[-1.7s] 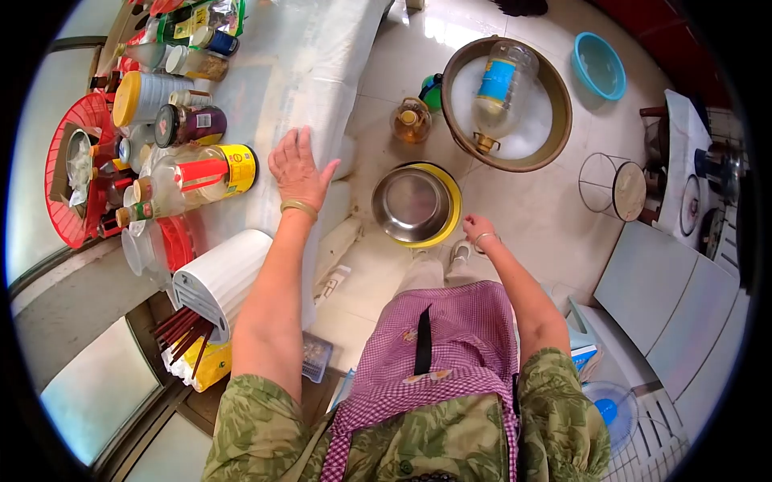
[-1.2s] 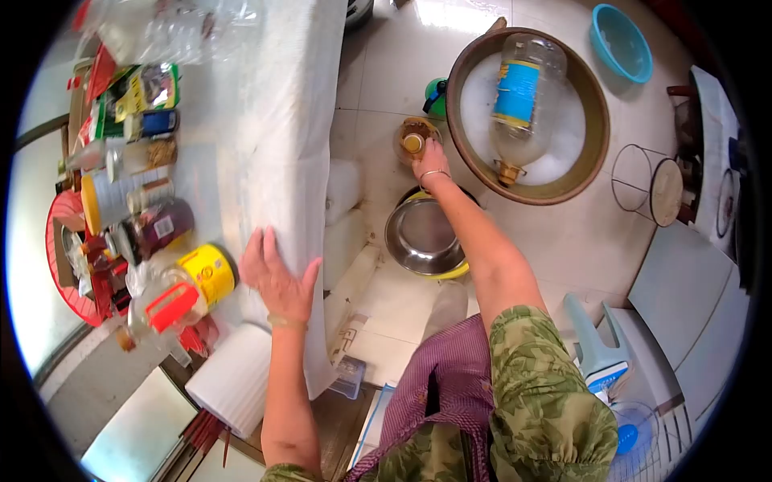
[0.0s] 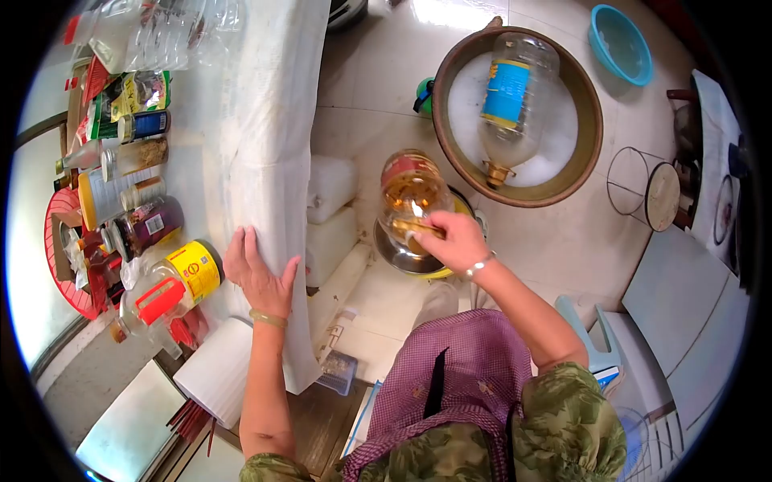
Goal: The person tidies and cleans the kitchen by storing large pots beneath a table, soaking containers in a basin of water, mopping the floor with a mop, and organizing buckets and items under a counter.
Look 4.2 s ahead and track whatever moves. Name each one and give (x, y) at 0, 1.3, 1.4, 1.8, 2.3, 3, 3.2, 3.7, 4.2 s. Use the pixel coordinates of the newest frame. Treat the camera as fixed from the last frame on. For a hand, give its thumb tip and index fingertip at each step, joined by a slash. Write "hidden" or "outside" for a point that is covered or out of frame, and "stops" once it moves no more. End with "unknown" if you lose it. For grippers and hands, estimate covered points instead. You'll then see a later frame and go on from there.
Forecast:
small bottle of amber cooking oil: (413, 200) (531, 229) stops
left hand: (300, 257)/(248, 229) (301, 257)/(253, 230) (298, 255)/(250, 229) (292, 260)/(246, 231) (287, 264)/(242, 235) (286, 269)/(240, 241) stops
right hand: (420, 237)/(427, 231) (564, 252)/(574, 249) (552, 247)/(559, 239) (547, 263)/(545, 260) (568, 277)/(565, 273) (578, 281)/(576, 278) (581, 271)/(578, 267) (581, 248)/(576, 242) (584, 258)/(581, 254)

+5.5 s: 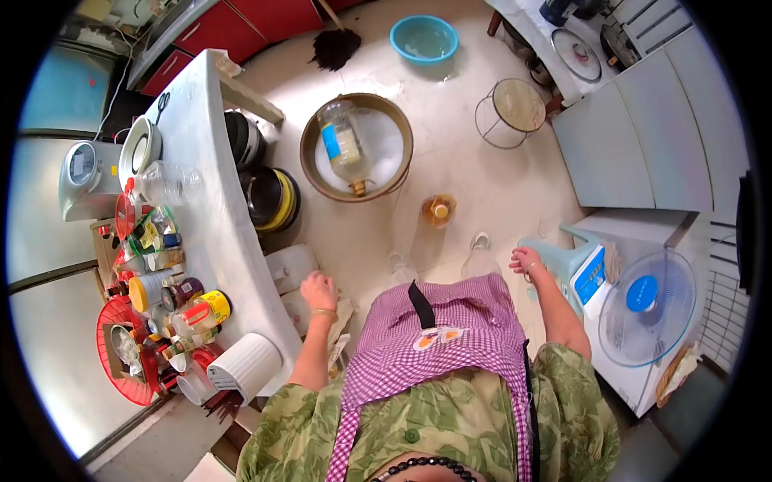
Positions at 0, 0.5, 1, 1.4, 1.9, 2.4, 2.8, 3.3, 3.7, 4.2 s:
wooden-handled mop: (338, 34) (338, 34) (338, 34) (338, 34) (338, 34) (338, 34) (338, 34) outside outside outside
left hand: (330, 280)/(326, 282) (410, 299)/(405, 301) (430, 213)/(425, 215) (411, 128)/(407, 136) (397, 182)/(404, 191) (396, 115)/(401, 122) (316, 74)/(322, 79) (344, 79)/(344, 87) (304, 44)/(309, 49) (230, 21)/(226, 25)
right hand: (515, 253)/(512, 252) (558, 206)/(555, 205) (584, 185)/(582, 186) (582, 128)/(580, 131) (502, 29)/(501, 33) outside outside outside outside outside

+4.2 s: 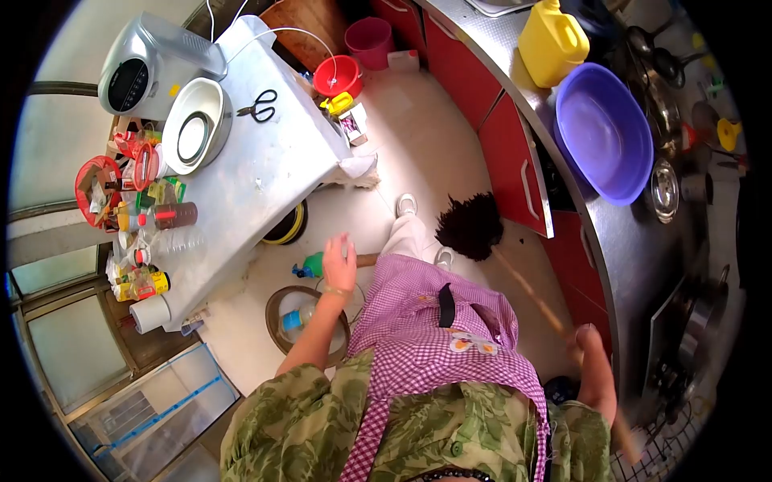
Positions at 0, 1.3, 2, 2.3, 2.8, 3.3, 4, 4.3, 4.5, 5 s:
wooden-handled mop: (549, 316) (462, 163) (456, 160) stops
yellow detergent bottle: (338, 104) (338, 104) (338, 104) (338, 104) (338, 104) (338, 104) (337, 101) (333, 104) (335, 111) (347, 121)
left hand: (351, 247)/(346, 237) (316, 122)/(299, 109) (366, 79)/(355, 75) (369, 106)/(359, 110) (369, 129)/(356, 127) (375, 135)/(363, 136) (346, 94)/(335, 88) (342, 96)/(332, 91) (346, 104)/(337, 101) (355, 110)/(349, 108)
right hand: (571, 351)/(573, 347) (425, 118)/(433, 126) (434, 97)/(440, 104) (434, 106)/(443, 115) (456, 124)/(464, 131) (470, 142)/(473, 146) (458, 134)/(461, 138) (458, 135)/(462, 139) (456, 135)/(460, 139) (451, 132)/(455, 136)

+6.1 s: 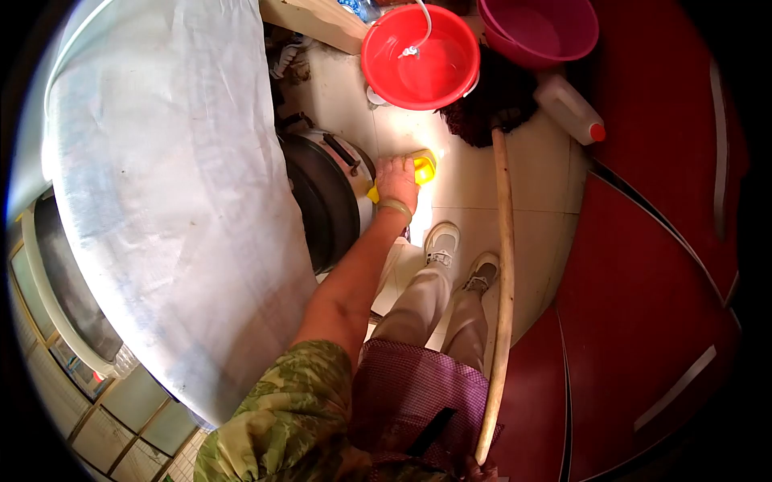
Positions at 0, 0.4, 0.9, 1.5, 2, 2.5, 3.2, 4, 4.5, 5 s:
wooden-handled mop: (507, 271) (507, 270) (508, 268) (512, 263) (486, 235) (480, 284) (501, 421) hidden hidden hidden
red plastic bucket: (420, 57) (420, 57) (421, 58) (392, 109) (390, 116) stops
left hand: (418, 185)/(408, 157) (427, 187)/(406, 158) (411, 95)/(411, 99) (391, 148)/(395, 150) (431, 174)/(424, 185) (498, 280)/(490, 290) (507, 419)/(492, 422) (226, 475)/(167, 457) (217, 467)/(174, 439) (214, 472)/(187, 454)
right hand: (467, 458)/(467, 459) (468, 456)/(468, 457) (474, 452)/(473, 455) (488, 442)/(490, 444) (480, 398)/(483, 401) (460, 439)/(461, 438) outside unknown

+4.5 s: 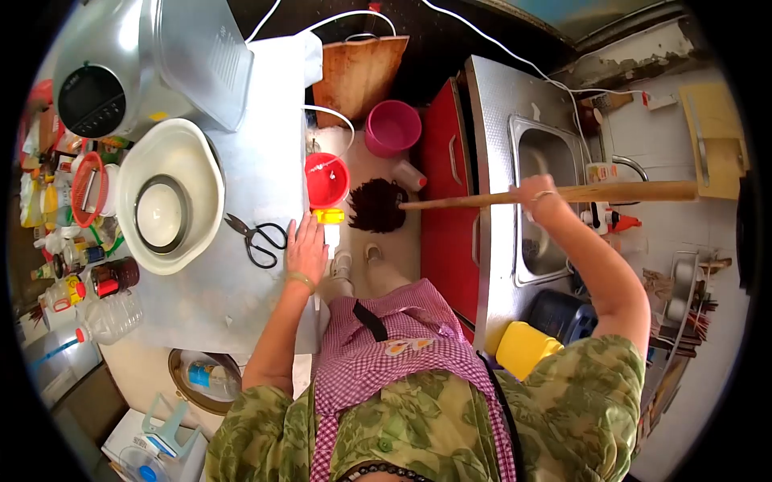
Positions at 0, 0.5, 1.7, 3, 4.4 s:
wooden-handled mop: (507, 198) (501, 221) (504, 240) (522, 287) (476, 354)
right hand: (533, 207)/(518, 193) (511, 235)/(506, 220) (494, 239)/(495, 236) (497, 283)/(497, 277) (493, 372)/(494, 373)

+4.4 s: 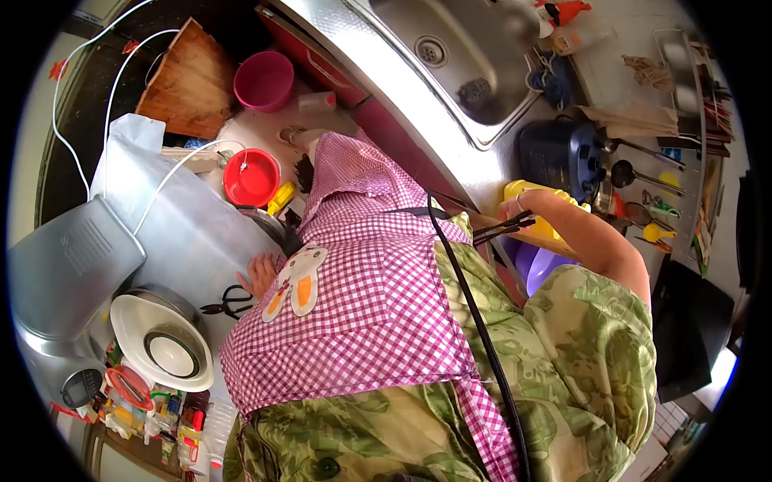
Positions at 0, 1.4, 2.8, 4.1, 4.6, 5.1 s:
wooden-handled mop: (482, 222) (482, 236) (299, 173) stops
large wooden cutting board: (191, 84) (191, 84) (214, 77) (280, 37) (267, 46) (244, 63)
right hand: (510, 231)/(512, 231) (485, 221)/(472, 219) (166, 63)/(150, 61) (234, 22)/(241, 17) (217, 32)/(223, 27) (181, 58)/(191, 52)

